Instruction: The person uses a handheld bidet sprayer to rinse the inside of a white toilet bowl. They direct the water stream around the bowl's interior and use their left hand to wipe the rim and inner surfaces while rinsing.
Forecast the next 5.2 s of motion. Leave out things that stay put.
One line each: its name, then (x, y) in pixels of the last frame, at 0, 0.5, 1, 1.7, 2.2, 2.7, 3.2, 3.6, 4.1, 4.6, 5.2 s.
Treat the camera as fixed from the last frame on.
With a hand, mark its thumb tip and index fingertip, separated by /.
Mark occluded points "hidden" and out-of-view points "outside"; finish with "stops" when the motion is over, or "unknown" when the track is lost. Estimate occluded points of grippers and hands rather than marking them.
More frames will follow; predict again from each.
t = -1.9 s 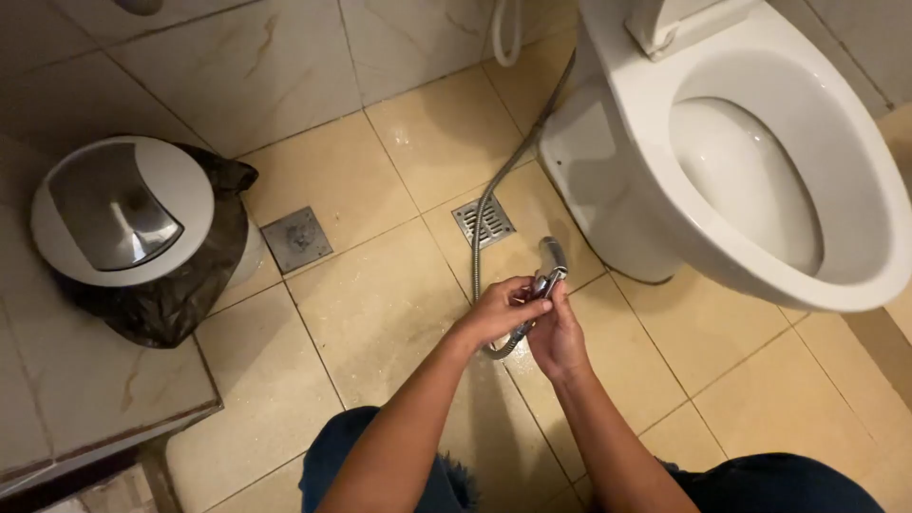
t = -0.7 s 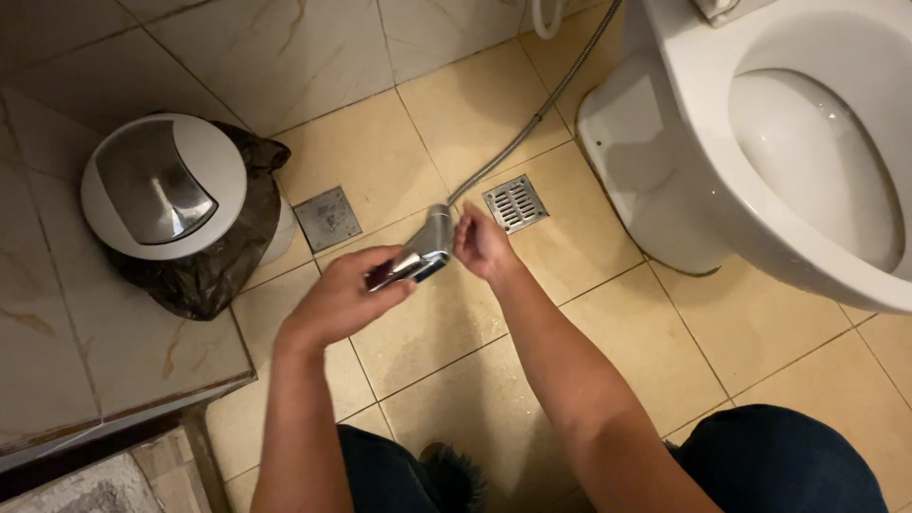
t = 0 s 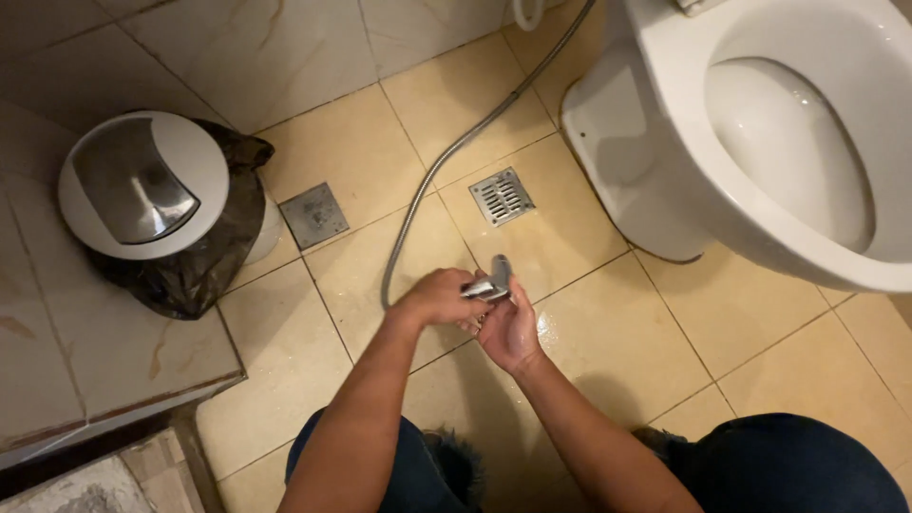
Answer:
chrome handheld bidet sprayer with hose: (486, 288) (537, 301) (530, 286) (575, 182) (560, 212) (461, 323) (434, 293) (467, 302) (501, 311) (600, 147) (536, 190)
left hand: (490, 317)/(478, 301) (547, 330)/(525, 321) (483, 276)/(475, 266) (465, 262)/(459, 247) (466, 258)/(462, 246) (425, 251)/(429, 252) (400, 235)/(398, 228) (403, 236)/(404, 232) (512, 286)/(513, 299) (478, 216)/(472, 202) (436, 219)/(419, 210)
right hand: (514, 275)/(477, 275) (544, 298)/(519, 291) (556, 269)/(522, 266) (604, 137)/(559, 175) (592, 172)/(537, 201) (460, 343)/(456, 326) (407, 308)/(427, 301) (444, 307)/(457, 304) (494, 327)/(488, 324) (658, 96)/(583, 130) (550, 140)/(517, 176)

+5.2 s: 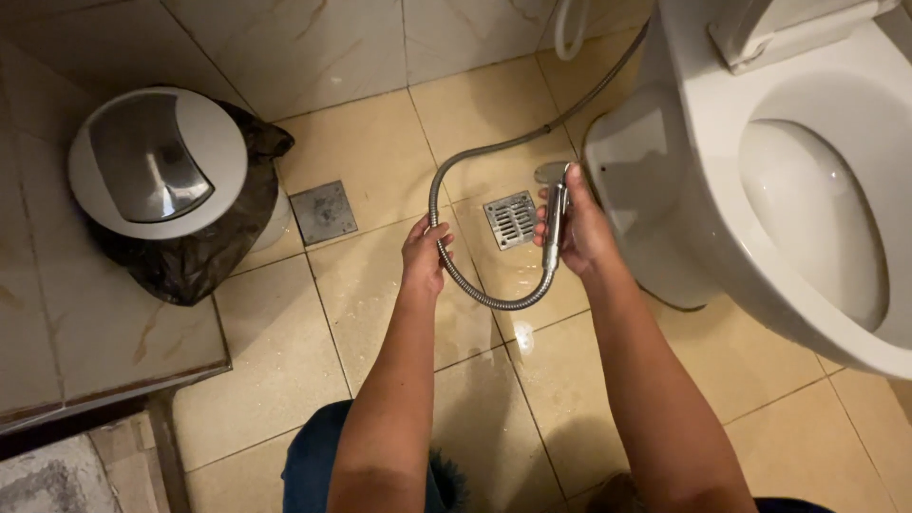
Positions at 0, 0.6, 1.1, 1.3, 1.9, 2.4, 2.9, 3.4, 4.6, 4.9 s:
chrome handheld bidet sprayer with hose: (556, 211) (574, 297) (520, 339) (483, 319) (484, 205) (588, 149) (614, 220) (622, 321) (389, 346) (355, 340)
left hand: (449, 225)/(433, 213) (459, 257)/(447, 246) (437, 278)/(431, 266) (425, 262)/(418, 249) (410, 242)/(404, 233) (455, 228)/(453, 228) (470, 255)/(460, 249) (471, 285)/(468, 280) (349, 219)/(352, 221) (307, 247)/(311, 252)
right hand: (578, 164)/(539, 195) (608, 282)/(564, 276) (525, 338)/(512, 323) (472, 321)/(471, 306) (490, 160)/(484, 183) (610, 99)/(575, 140) (656, 186)/(601, 200) (673, 310)/(622, 293) (386, 378)/(390, 345) (346, 374)/(352, 338)

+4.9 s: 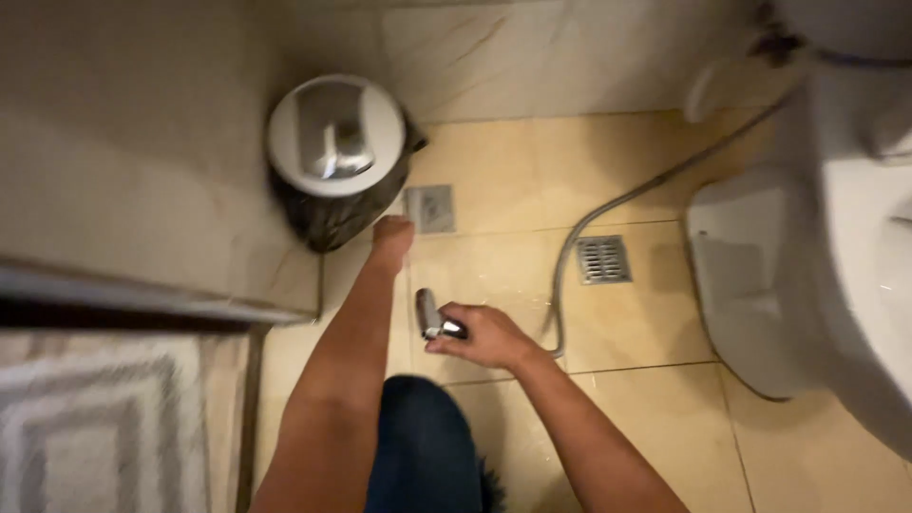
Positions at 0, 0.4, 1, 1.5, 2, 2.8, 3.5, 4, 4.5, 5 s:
chrome handheld bidet sprayer with hose: (440, 323) (407, 333) (379, 342) (416, 324) (468, 275) (663, 256) (620, 324) (684, 324) (831, 249) (770, 221)
left hand: (404, 238)/(405, 243) (371, 262)/(378, 270) (370, 249)/(365, 242) (416, 258)/(415, 247) (433, 252)/(435, 242) (491, 249)/(498, 236) (522, 262)/(528, 249) (525, 263)/(532, 250) (579, 282)/(590, 263) (574, 281)/(583, 268)
right hand: (427, 350)/(436, 322) (395, 356)/(404, 330) (376, 370)/(379, 334) (398, 345)/(400, 313) (456, 292)/(453, 265) (653, 258)/(657, 246) (604, 323)/(610, 318) (674, 330)/(676, 310) (837, 256)/(821, 241) (760, 230)/(763, 219)

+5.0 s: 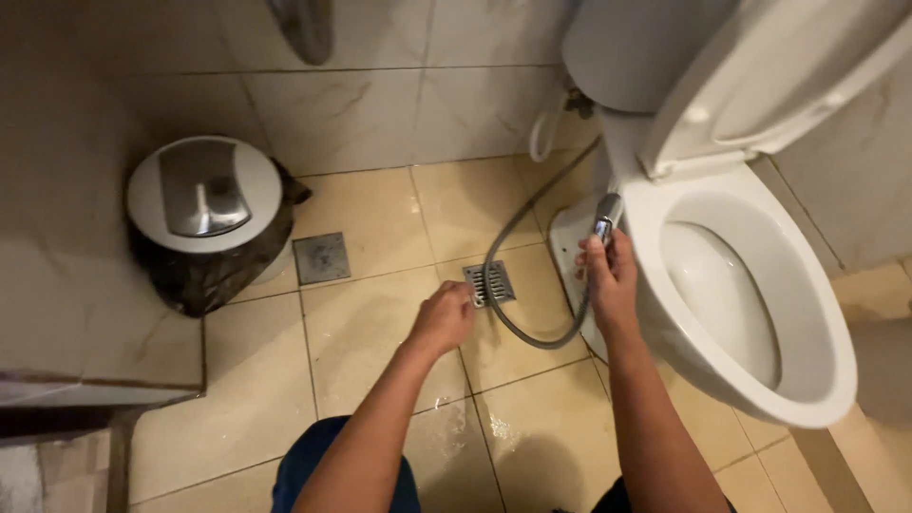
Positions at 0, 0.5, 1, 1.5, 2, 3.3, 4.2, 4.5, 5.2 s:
chrome handheld bidet sprayer with hose: (603, 232) (646, 253) (768, 280) (711, 284) (622, 222) (653, 382) (833, 413) (856, 412) (771, 332)
left hand: (468, 305)/(475, 292) (470, 305)/(478, 293) (463, 309)/(471, 294) (466, 315)/(476, 303) (460, 313)/(470, 301) (497, 326)/(506, 315) (493, 324)/(502, 312) (490, 323)/(499, 312) (476, 323)/(484, 311)
right hand: (597, 240)/(598, 231) (651, 252)/(647, 250) (818, 289)/(777, 267) (757, 284)/(718, 260) (609, 232)/(621, 222) (653, 383)/(653, 372) (899, 434)/(840, 396) outside/(863, 398) (840, 336)/(775, 307)

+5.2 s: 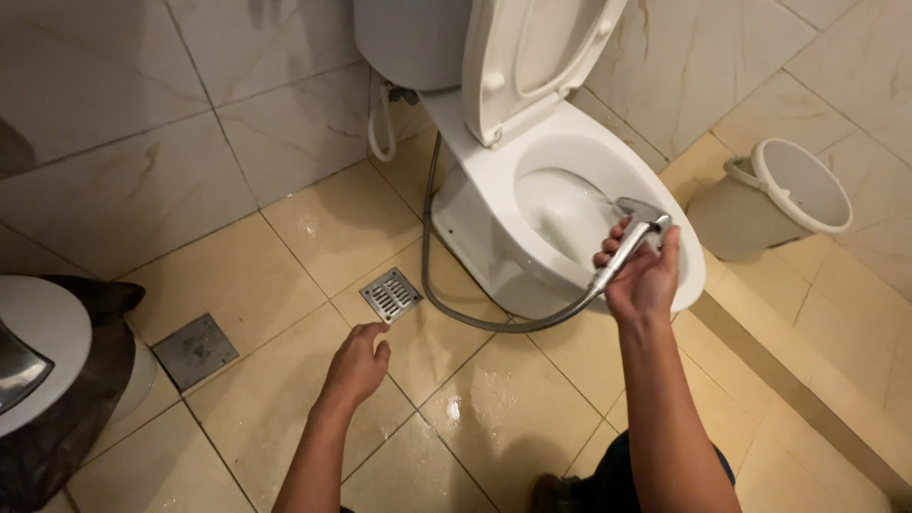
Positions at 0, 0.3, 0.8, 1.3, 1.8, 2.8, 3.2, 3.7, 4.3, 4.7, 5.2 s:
chrome handheld bidet sprayer with hose: (628, 245) (654, 295) (751, 244) (691, 163) (592, 176) (611, 309) (629, 172) (706, 163) (707, 314) (651, 309) (675, 288)
left hand: (382, 346)/(387, 329) (382, 345)/(387, 327) (381, 342)/(385, 327) (379, 343)/(383, 329) (379, 349)/(384, 331) (385, 352)/(388, 335) (383, 355)/(384, 338) (381, 348)/(384, 334) (487, 332)/(492, 300) (545, 308)/(572, 256) (584, 241)/(601, 236)
right hand: (676, 228)/(624, 222) (703, 277)/(644, 274) (812, 235)/(753, 228) (749, 146)/(686, 148) (636, 150)/(583, 157) (659, 295)/(601, 283) (676, 150)/(623, 151) (751, 135)/(702, 153) (757, 299)/(702, 290) (695, 290)/(640, 285) (722, 274)/(655, 266)

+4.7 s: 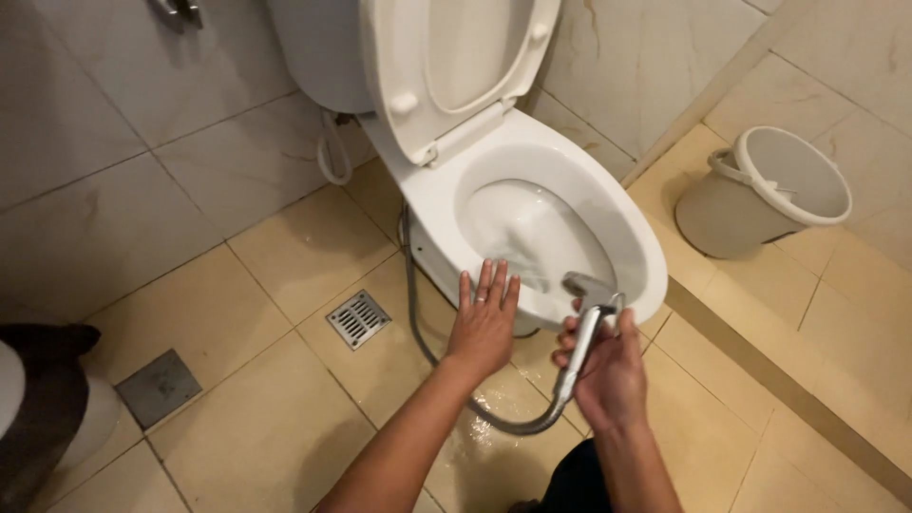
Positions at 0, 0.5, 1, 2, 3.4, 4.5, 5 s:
chrome handheld bidet sprayer with hose: (586, 332) (603, 310) (556, 250) (560, 256) (569, 330) (686, 215) (639, 324)
left hand: (491, 331)/(517, 276) (533, 258)/(551, 250) (481, 209)/(487, 205) (459, 209)/(460, 200) (496, 264)/(487, 250) (499, 265)/(480, 240) (496, 261)/(493, 247)
right hand: (629, 310)/(575, 306) (648, 293)/(585, 286) (595, 223)/(539, 226) (604, 226)/(543, 230) (601, 307)/(555, 306) (740, 202)/(679, 195) (690, 306)/(626, 303)

